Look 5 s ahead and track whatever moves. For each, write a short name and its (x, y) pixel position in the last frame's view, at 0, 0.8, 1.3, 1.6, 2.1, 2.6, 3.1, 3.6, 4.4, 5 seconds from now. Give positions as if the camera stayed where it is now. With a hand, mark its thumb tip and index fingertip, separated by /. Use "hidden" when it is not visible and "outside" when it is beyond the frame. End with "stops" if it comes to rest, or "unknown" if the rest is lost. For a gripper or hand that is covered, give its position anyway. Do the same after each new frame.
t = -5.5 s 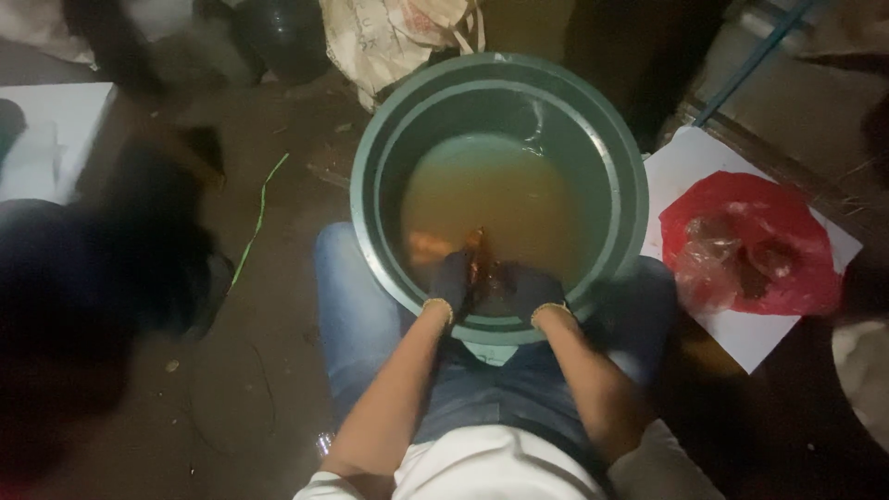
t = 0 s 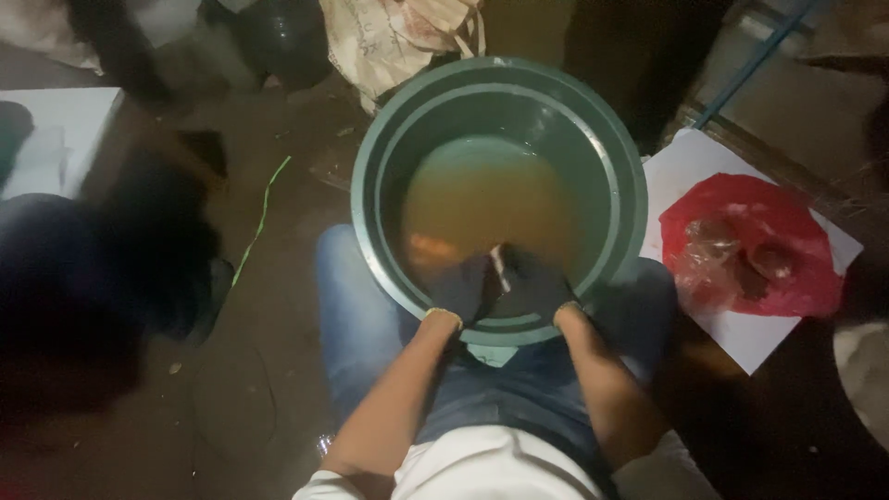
orange carrot: (489, 275) (479, 266) (472, 259) (468, 258) (475, 255) (487, 271) (487, 275) (493, 289) (495, 292) (494, 296)
small scrubbing brush: (500, 269) (490, 291) (505, 259) (502, 273) (516, 255) stops
left hand: (493, 270)/(484, 257) (464, 257)/(435, 238) (453, 242)/(470, 255) (464, 229)/(458, 250) (474, 265)/(468, 276) (479, 281)/(469, 284) (495, 278)/(482, 280) (482, 286)/(470, 283) (497, 296)/(479, 281) (490, 304)/(478, 279)
right hand: (504, 269)/(504, 252) (505, 278)/(500, 276) (507, 269)/(514, 260) (502, 287)/(503, 271) (510, 255)/(525, 248) (511, 251)/(525, 247) (515, 256)/(528, 251) (511, 259)/(527, 248) (515, 260)/(525, 250) (511, 264)/(526, 257)

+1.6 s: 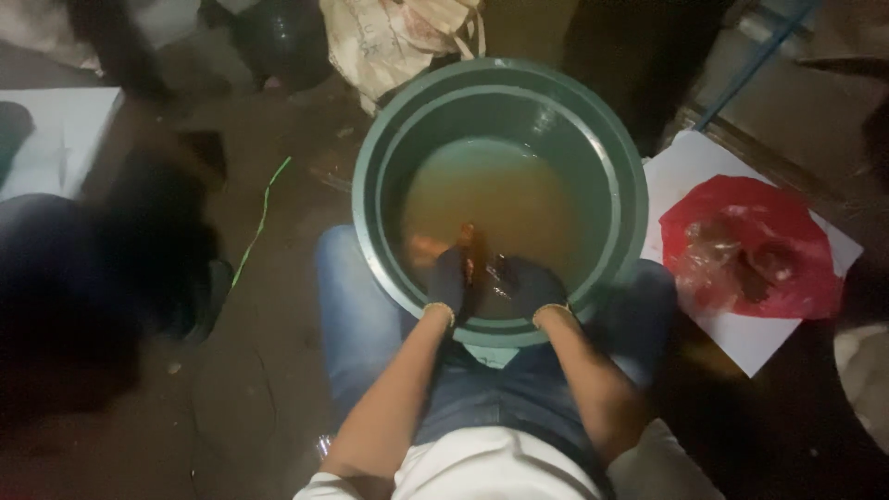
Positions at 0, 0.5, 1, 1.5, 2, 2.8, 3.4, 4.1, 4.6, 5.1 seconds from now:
orange carrot: (468, 256) (475, 253) (487, 269) (487, 272) (493, 286) (495, 289) (493, 294) (495, 287) (497, 291) (472, 245)
small scrubbing brush: (501, 271) (516, 253) (519, 251) (519, 251) (520, 256) (516, 253) (517, 257) (517, 256) (516, 257) (510, 272)
left hand: (464, 227)/(458, 247) (474, 263)/(468, 273) (478, 278)/(468, 281) (495, 275)/(482, 278) (481, 283)/(469, 280) (496, 294)/(478, 278) (490, 302)/(478, 277) (508, 291)/(486, 292) (501, 290)/(484, 287) (466, 252)/(463, 264)
right hand: (502, 284)/(503, 269) (511, 252)/(526, 246) (511, 248)/(525, 245) (515, 254)/(528, 248) (511, 257)/(527, 246) (515, 258)/(526, 247) (512, 261)/(526, 255) (513, 259)/(527, 253) (511, 265)/(528, 250) (505, 274)/(518, 268)

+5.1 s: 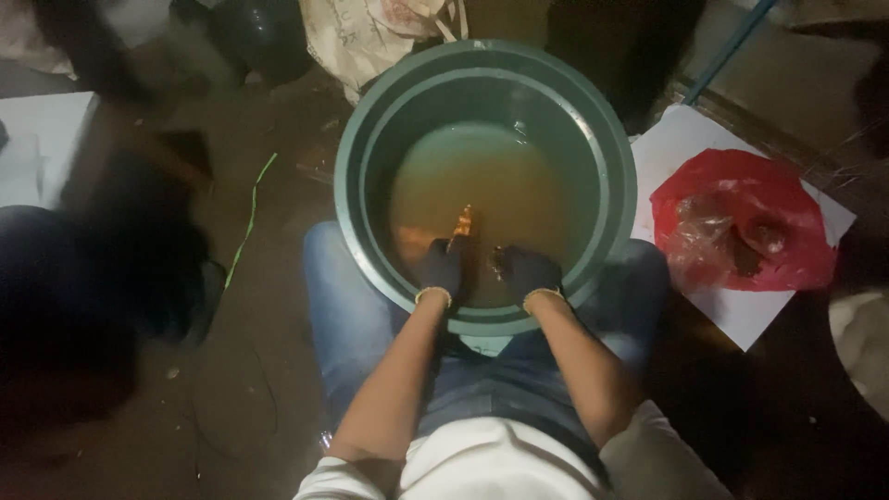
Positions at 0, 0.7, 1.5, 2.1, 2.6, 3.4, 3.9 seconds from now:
orange carrot: (460, 236) (462, 235) (462, 235) (462, 235) (488, 249) (476, 255) (482, 267)
small scrubbing brush: (499, 261) (494, 269) hidden hidden (522, 232) (497, 244) (504, 251)
left hand: (454, 243)/(451, 255) (463, 233)/(459, 248) (463, 232)/(457, 249) (459, 229)/(455, 246) (489, 255)/(481, 245) (476, 255)/(472, 255) (490, 262)/(483, 263)
right hand: (493, 263)/(507, 257) (490, 269)/(500, 266) (496, 272)/(499, 267) (487, 266)/(499, 255) (514, 214)/(515, 236) (495, 246)/(502, 231) (493, 244)/(500, 227)

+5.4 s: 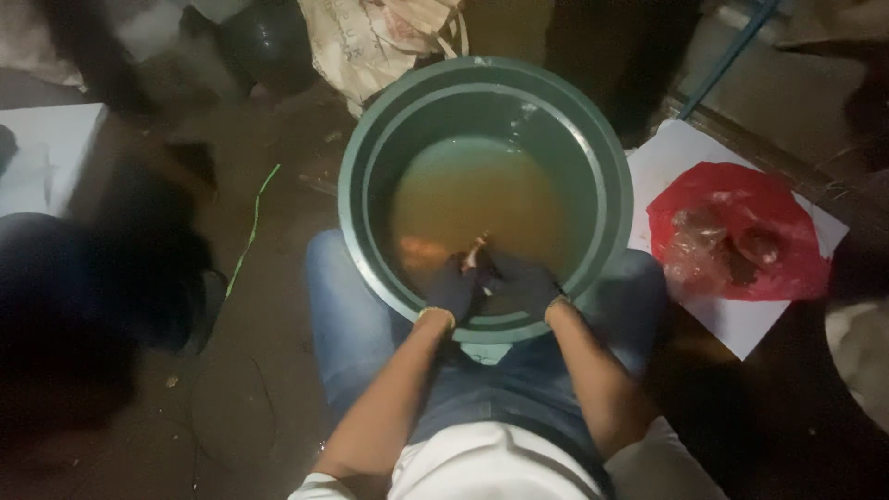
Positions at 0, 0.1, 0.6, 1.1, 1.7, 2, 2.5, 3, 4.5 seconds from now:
orange carrot: (469, 261) (468, 260) (471, 260) (479, 266) (485, 270) (469, 260) (473, 260) (479, 262) (459, 236)
small scrubbing brush: (485, 275) (481, 267) (488, 267) (497, 262) (506, 256) (483, 270) (487, 264) (498, 258) (491, 271)
left hand: (488, 266)/(488, 269) (490, 250)/(486, 255) (478, 266)/(474, 262) (484, 261)/(467, 255) (489, 271)/(488, 267) (469, 256)/(449, 242) (477, 253)/(470, 251) (479, 248)/(457, 245) (454, 251)/(449, 231)
right hand: (488, 276)/(496, 261) (488, 272)/(499, 266) (478, 277)/(487, 255) (491, 269)/(496, 256) (499, 253)/(500, 236) (481, 262)/(483, 254) (495, 268)/(499, 248) (501, 253)/(502, 261) (484, 271)/(498, 258)

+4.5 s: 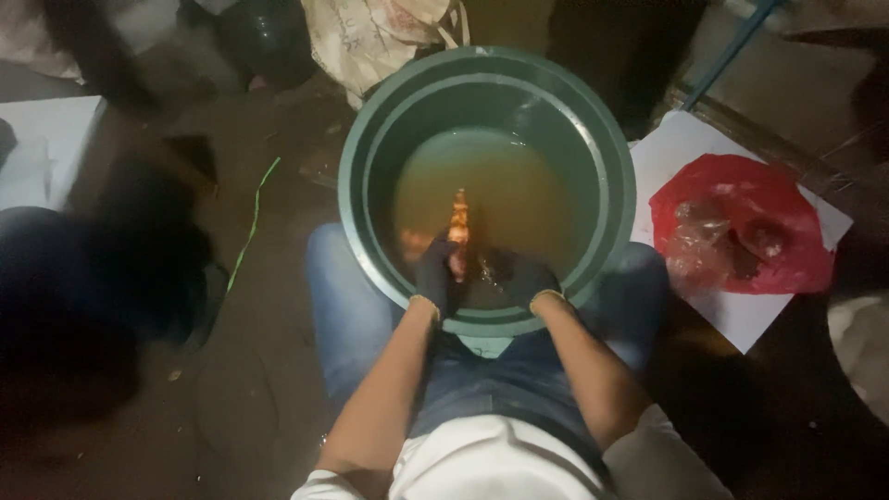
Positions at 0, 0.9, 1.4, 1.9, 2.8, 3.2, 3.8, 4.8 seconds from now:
orange carrot: (458, 232) (461, 261) (446, 257) (460, 252) (483, 264) (469, 258) (480, 259) (478, 256)
small scrubbing brush: (490, 267) (484, 270) (494, 256) (499, 255) (500, 251) (474, 272) (495, 258) (483, 259)
left hand: (454, 247)/(449, 226) (445, 241)/(445, 248) (429, 241)/(439, 238) (476, 262)/(460, 246) (497, 261)/(475, 244) (471, 251)/(446, 249) (477, 271)/(472, 255) (480, 268)/(479, 252)
right hand: (483, 267)/(498, 254) (498, 269)/(481, 260) (494, 240)/(494, 248) (500, 260)/(498, 256) (508, 260)/(505, 246) (475, 273)/(477, 240) (495, 271)/(501, 246) (497, 273)/(496, 260)

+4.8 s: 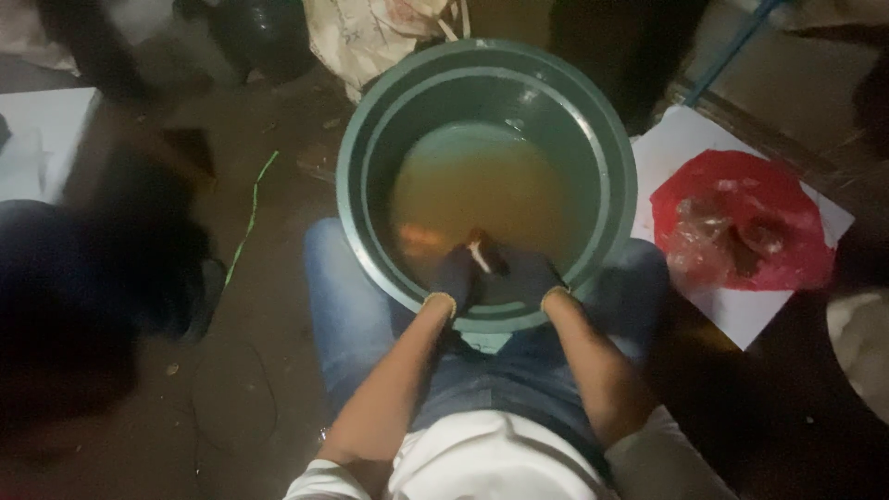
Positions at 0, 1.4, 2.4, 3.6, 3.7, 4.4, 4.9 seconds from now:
orange carrot: (475, 254) (473, 251) (490, 265) (477, 255) (482, 260) stops
small scrubbing brush: (481, 257) (512, 235) (496, 240) (474, 259) (489, 244) (485, 255) (484, 258)
left hand: (477, 267)/(476, 251) (483, 264)/(473, 266) (453, 237)/(441, 237) (458, 237)/(477, 252) (462, 241)/(478, 251) (459, 247)/(461, 243) (466, 261)/(459, 244)
right hand: (495, 271)/(493, 259) (505, 239)/(519, 219) (497, 247)/(499, 223) (481, 261)/(480, 234) (494, 243)/(496, 224) (494, 257)/(482, 237) (498, 274)/(484, 241)

